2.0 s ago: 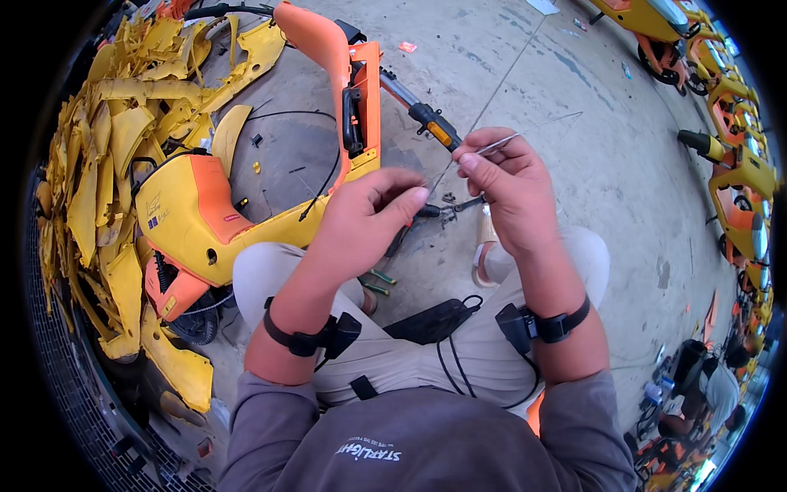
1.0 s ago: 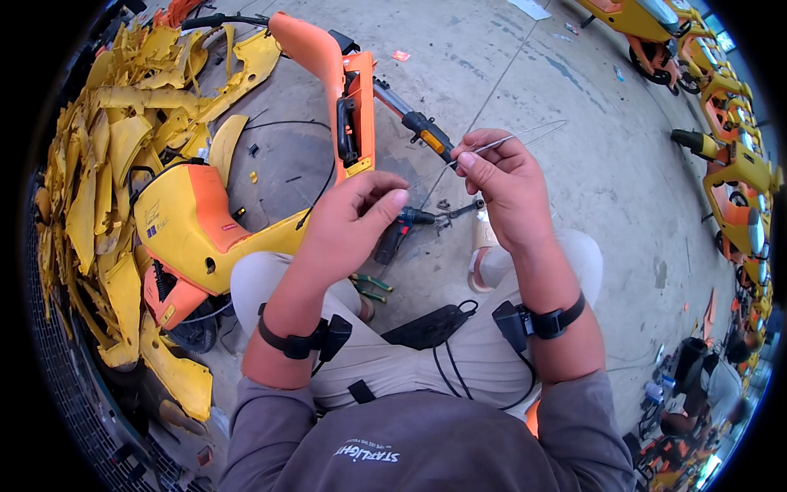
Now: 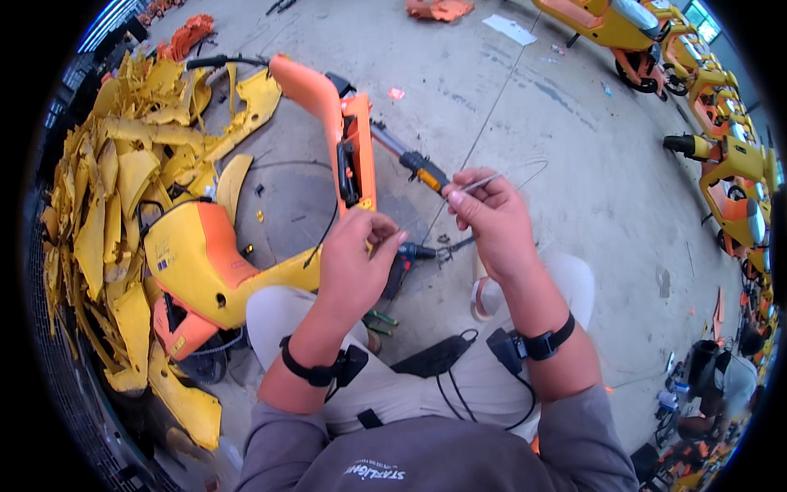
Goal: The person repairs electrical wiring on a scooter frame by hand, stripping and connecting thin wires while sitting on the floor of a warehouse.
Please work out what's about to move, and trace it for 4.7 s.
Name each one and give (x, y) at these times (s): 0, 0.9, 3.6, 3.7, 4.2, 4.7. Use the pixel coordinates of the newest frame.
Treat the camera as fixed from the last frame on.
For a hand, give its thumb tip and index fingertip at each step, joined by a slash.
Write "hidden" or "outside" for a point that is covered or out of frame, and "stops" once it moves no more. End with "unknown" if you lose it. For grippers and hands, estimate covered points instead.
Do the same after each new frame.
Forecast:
thin silver wire: (489, 180) (486, 176) (509, 187) (507, 180) (509, 184) (510, 186)
left hand: (400, 239)/(392, 234) (392, 242)/(389, 235) (372, 229)/(386, 238) (381, 235)/(392, 237) (381, 225)/(393, 232) (391, 230)/(395, 216)
right hand: (457, 194)/(457, 179) (461, 189)/(458, 175) (488, 182)/(479, 185) (479, 182)/(470, 187) (487, 178)/(476, 186) (480, 185)/(471, 188)

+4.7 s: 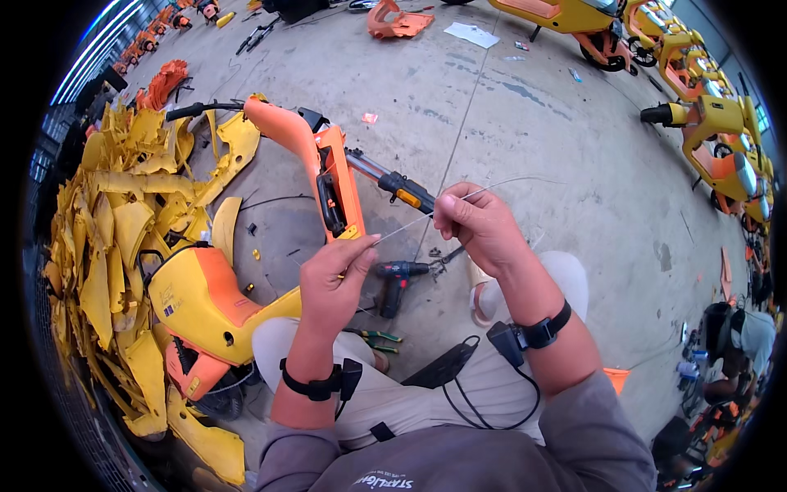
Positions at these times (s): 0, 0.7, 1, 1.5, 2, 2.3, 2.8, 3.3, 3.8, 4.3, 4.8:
thin silver wire: (476, 193) (471, 194) (466, 203) (463, 204) (462, 210) (455, 210) (460, 204) (470, 209) (476, 209) (492, 209) (515, 200)
left hand: (370, 252)/(373, 238) (365, 249)/(366, 247) (372, 252)/(369, 245) (370, 239)/(381, 243) (376, 246)/(380, 246) (381, 245)/(377, 236) (376, 251)/(378, 243) (391, 246)/(390, 233) (378, 236)/(376, 231) (376, 228)/(376, 222) (416, 204)/(408, 199)
right hand: (447, 197)/(440, 201) (445, 200)/(439, 204) (434, 212)/(431, 211) (428, 215)/(425, 213) (419, 222)/(417, 218) (408, 226)/(407, 220) (405, 220)/(401, 224) (404, 229)/(404, 228) (422, 218)/(421, 222) (437, 209)/(431, 215) (453, 193)/(451, 196)

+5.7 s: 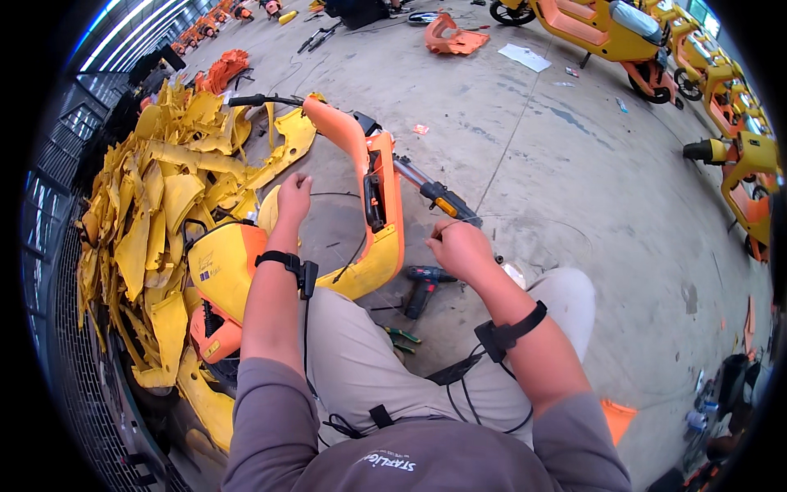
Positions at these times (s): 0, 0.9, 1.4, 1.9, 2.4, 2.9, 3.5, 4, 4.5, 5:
thin silver wire: (453, 223) (440, 231) (443, 234) (436, 226) (497, 208) (511, 208) (490, 184) (417, 232) (458, 232) (430, 217)
left hand: (311, 176)/(307, 179) (277, 219)/(276, 218) (287, 234)/(284, 233) (277, 267)/(268, 253) (485, 417)/(525, 386) (566, 446)/(589, 432) (450, 293)/(438, 286) (447, 261)/(445, 251) (447, 259)/(447, 250) (414, 240)/(411, 220)
right hand: (432, 244)/(438, 241) (421, 249)/(428, 244) (425, 250)/(432, 248) (421, 241)/(427, 240) (418, 237)/(425, 235) (450, 238)/(455, 235) (469, 181)/(468, 181) (386, 232)/(391, 229) (392, 216)/(397, 213) (428, 231)/(434, 229)

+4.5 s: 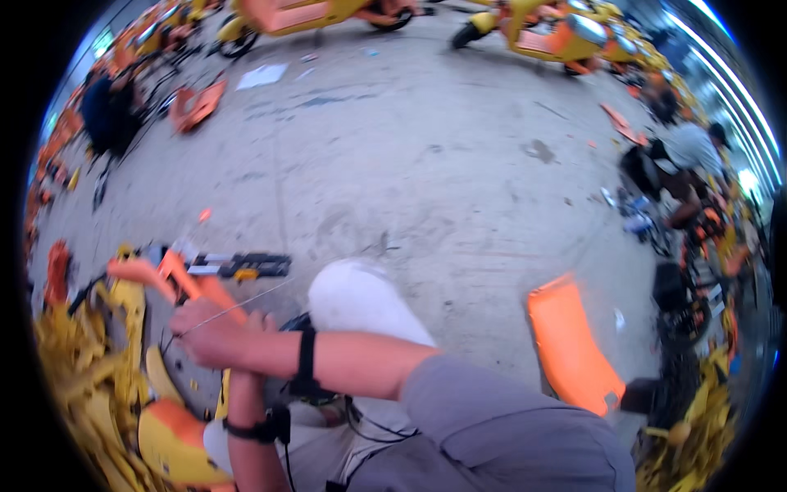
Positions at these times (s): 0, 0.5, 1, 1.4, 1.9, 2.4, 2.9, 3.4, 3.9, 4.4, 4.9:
thin silver wire: (240, 305) (211, 313) (216, 302) (202, 293) (221, 266) (266, 261) (224, 320) (252, 292) (278, 302) (267, 313) (165, 317)
left hand: (255, 329)/(252, 321) (214, 340)/(203, 325) (209, 345)/(208, 339) (190, 378)/(193, 373) (158, 431)/(160, 428) (150, 429)/(153, 424) (229, 340)/(224, 324) (242, 358)/(237, 346) (269, 375)/(272, 361) (249, 360)/(254, 351) (176, 344)/(182, 338)
right hand: (185, 338)/(187, 332) (217, 325)/(221, 319) (206, 323)/(215, 321) (204, 263)/(205, 270) (260, 197)/(261, 203) (275, 209)/(275, 214) (217, 301)/(220, 301) (280, 204)/(275, 205) (274, 211)/(270, 221) (269, 228)/(276, 241) (276, 185)/(285, 186)

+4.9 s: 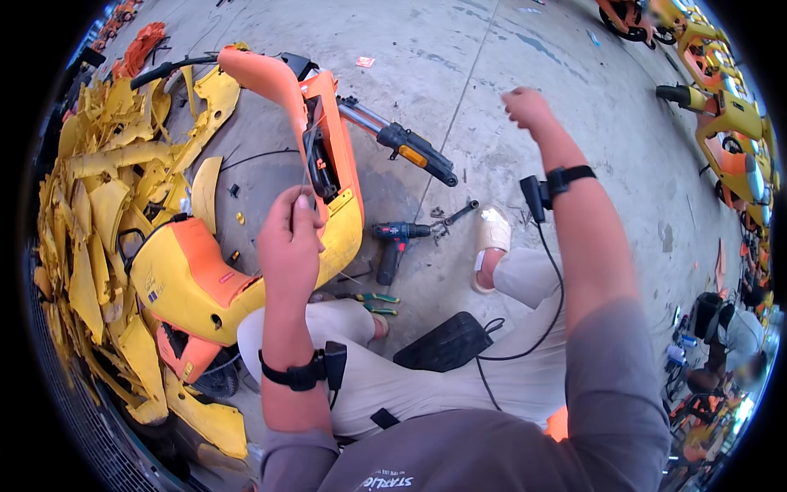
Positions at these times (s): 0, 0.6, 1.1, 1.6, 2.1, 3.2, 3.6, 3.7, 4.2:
thin silver wire: (307, 154) (247, 166) (249, 152) (163, 211) (145, 233) (148, 219) (157, 201) (157, 203) (144, 225)
left hand: (306, 199)/(312, 193) (249, 233)/(256, 229) (248, 228)/(255, 223) (192, 239)/(198, 226) (181, 260)/(184, 246) (187, 245)/(192, 232) (193, 234)/(198, 222) (193, 234)/(198, 222) (177, 249)/(182, 234)
right hand: (505, 101)/(507, 107) (465, 146)/(475, 140) (474, 119)/(477, 121) outside unknown

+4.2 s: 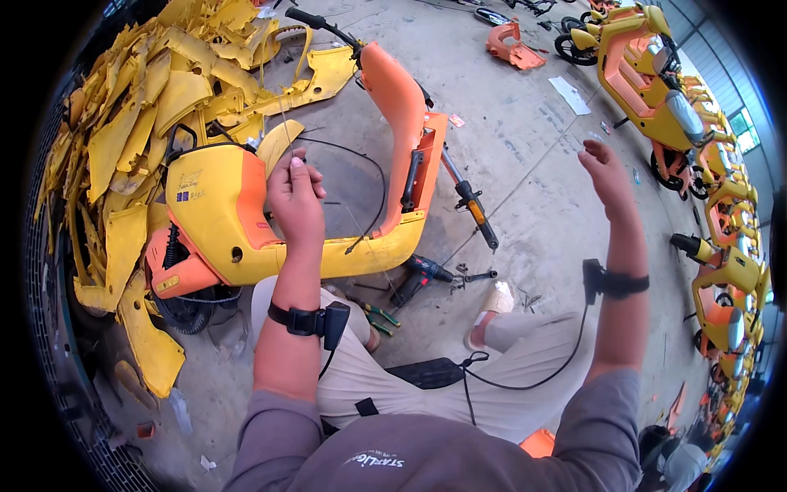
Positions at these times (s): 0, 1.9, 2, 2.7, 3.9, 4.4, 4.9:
thin silver wire: (283, 121) (480, 253) (478, 251) (480, 260) stops
left hand: (300, 160)/(309, 153) (471, 262)/(474, 264) (469, 261)/(472, 264) (466, 273)/(469, 270) (466, 271)/(467, 277) stops
right hand: (584, 154)/(586, 146) (506, 249)/(491, 242) (506, 249)/(492, 242) (499, 254)/(489, 247) stops

